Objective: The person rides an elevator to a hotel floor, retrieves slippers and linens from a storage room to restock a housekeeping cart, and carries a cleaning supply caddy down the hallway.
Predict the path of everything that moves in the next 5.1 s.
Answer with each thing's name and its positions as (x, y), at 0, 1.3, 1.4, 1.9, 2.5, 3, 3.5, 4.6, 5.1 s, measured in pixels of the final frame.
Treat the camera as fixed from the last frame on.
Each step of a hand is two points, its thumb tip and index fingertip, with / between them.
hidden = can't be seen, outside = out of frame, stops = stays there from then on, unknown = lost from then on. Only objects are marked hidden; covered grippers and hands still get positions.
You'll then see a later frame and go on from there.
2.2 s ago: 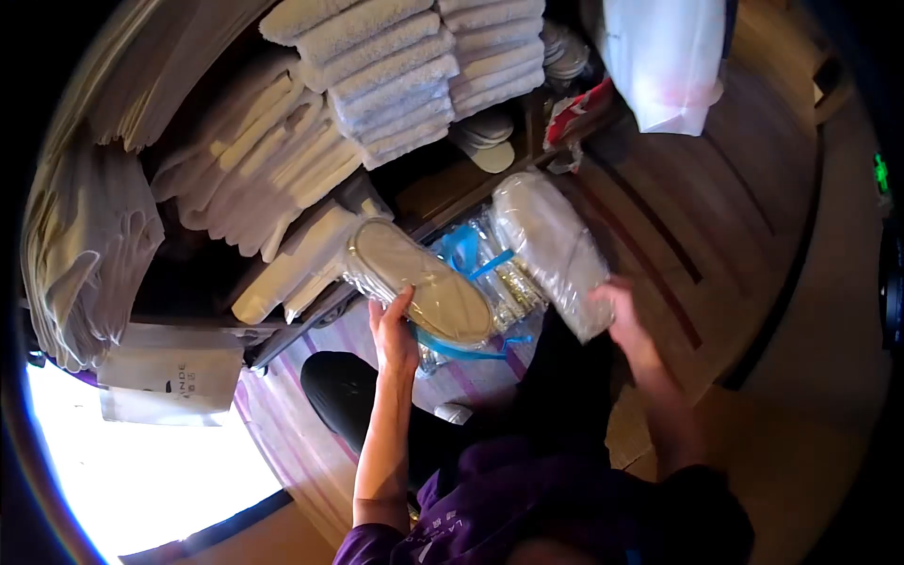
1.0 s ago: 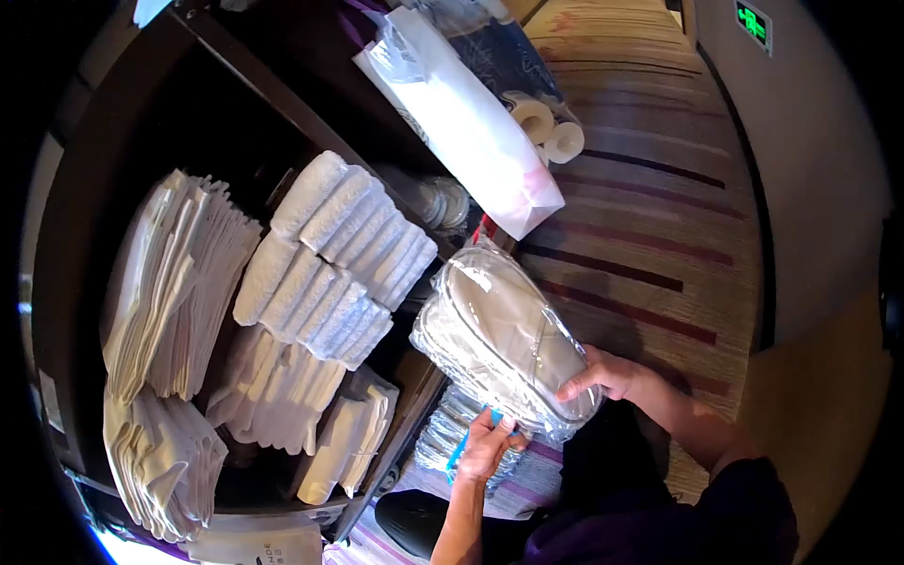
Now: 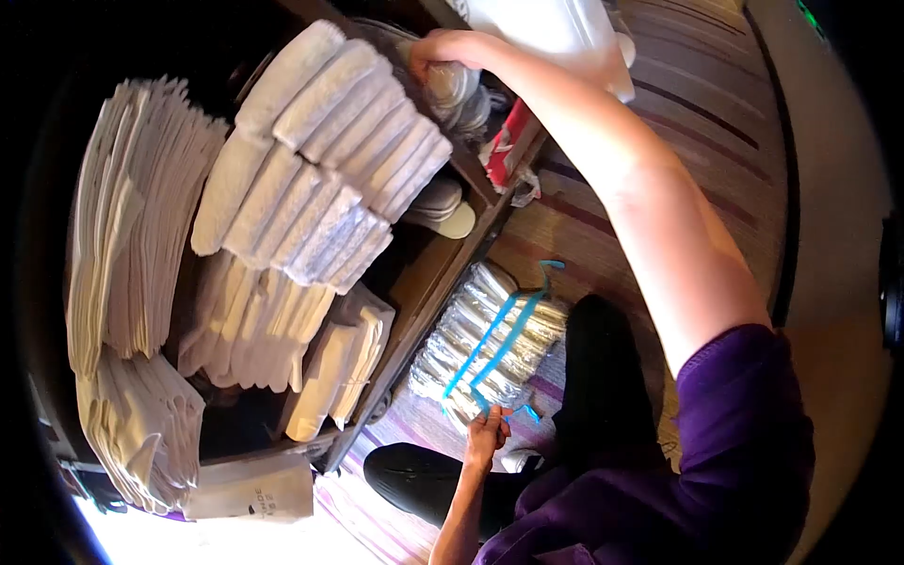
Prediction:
plastic-wrapped white slippers: (441, 82) hidden hidden hidden hidden hidden hidden hidden (423, 66)
loose blue strap: (487, 360) (338, 507) (370, 490) (426, 470) outside (390, 553) (353, 492) (467, 323) (492, 294)
strapped bundle of wrapped slippers: (484, 346) (472, 361) (480, 351) (464, 406) (404, 520) (328, 529) (299, 499) stops
left hand: (493, 403)/(508, 412) (355, 495)/(357, 491) (391, 468)/(395, 468) (464, 473)/(462, 465) (460, 547)/(456, 537) (356, 562)/(351, 560) (386, 473)/(393, 470) (468, 251)/(441, 253) (464, 231)/(427, 240)
right hand: (413, 75)/(414, 78) (541, 333)/(538, 313) (551, 327)/(546, 309) (523, 395)/(512, 372) (367, 498)/(333, 486) (415, 394)/(408, 388) (537, 381)/(535, 371) (612, 373)/(618, 385) (614, 377)/(626, 377)

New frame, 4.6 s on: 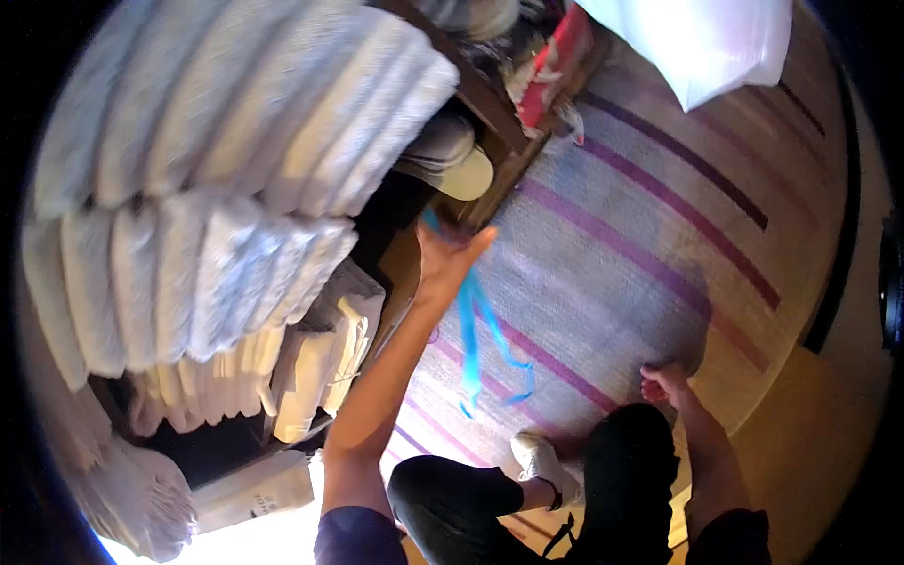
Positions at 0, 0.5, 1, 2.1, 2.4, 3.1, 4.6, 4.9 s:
loose blue strap: (477, 325) (511, 273) outside (98, 502) hidden hidden hidden hidden
left hand: (481, 226)/(443, 219) (476, 187)/(425, 195) outside (108, 512)/(102, 496) unknown
right hand: (641, 370)/(646, 383) (641, 371)/(654, 372) outside unknown

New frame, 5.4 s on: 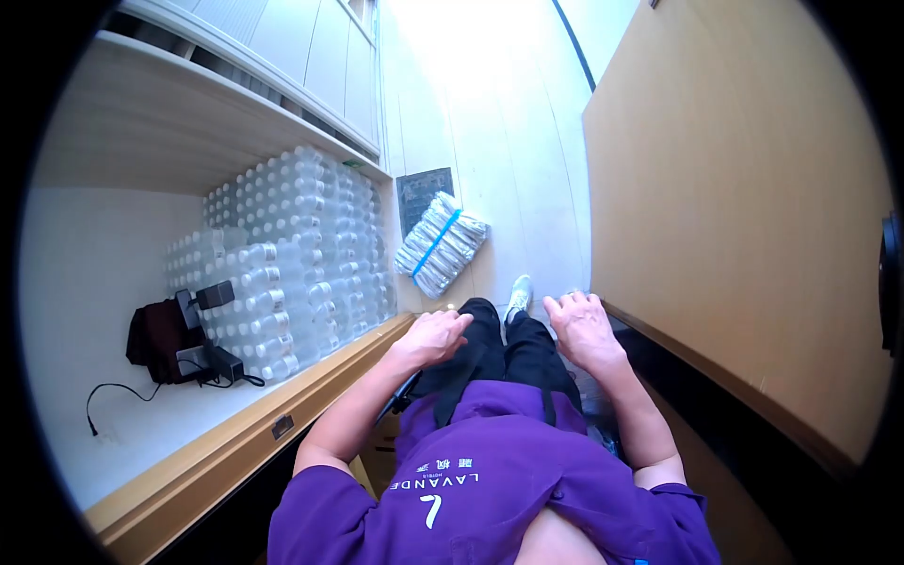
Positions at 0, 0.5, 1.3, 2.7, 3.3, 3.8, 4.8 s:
sliding cabinet door: (290, 56) (290, 56) (262, 21) outside outside stops
folded white linen: hidden hidden (213, 86) (213, 86) (234, 35) (234, 37) outside
left hand: (461, 343)/(466, 320) (403, 115)/(381, 105) (264, 47)/(238, 65) (220, 73)/(225, 72) (201, 88)/(209, 84) (203, 86)/(204, 87) outside/(310, 10)
right hand: (562, 323)/(550, 307) (543, 190)/(534, 172) (337, 2)/(326, 5) outside outside outside outside

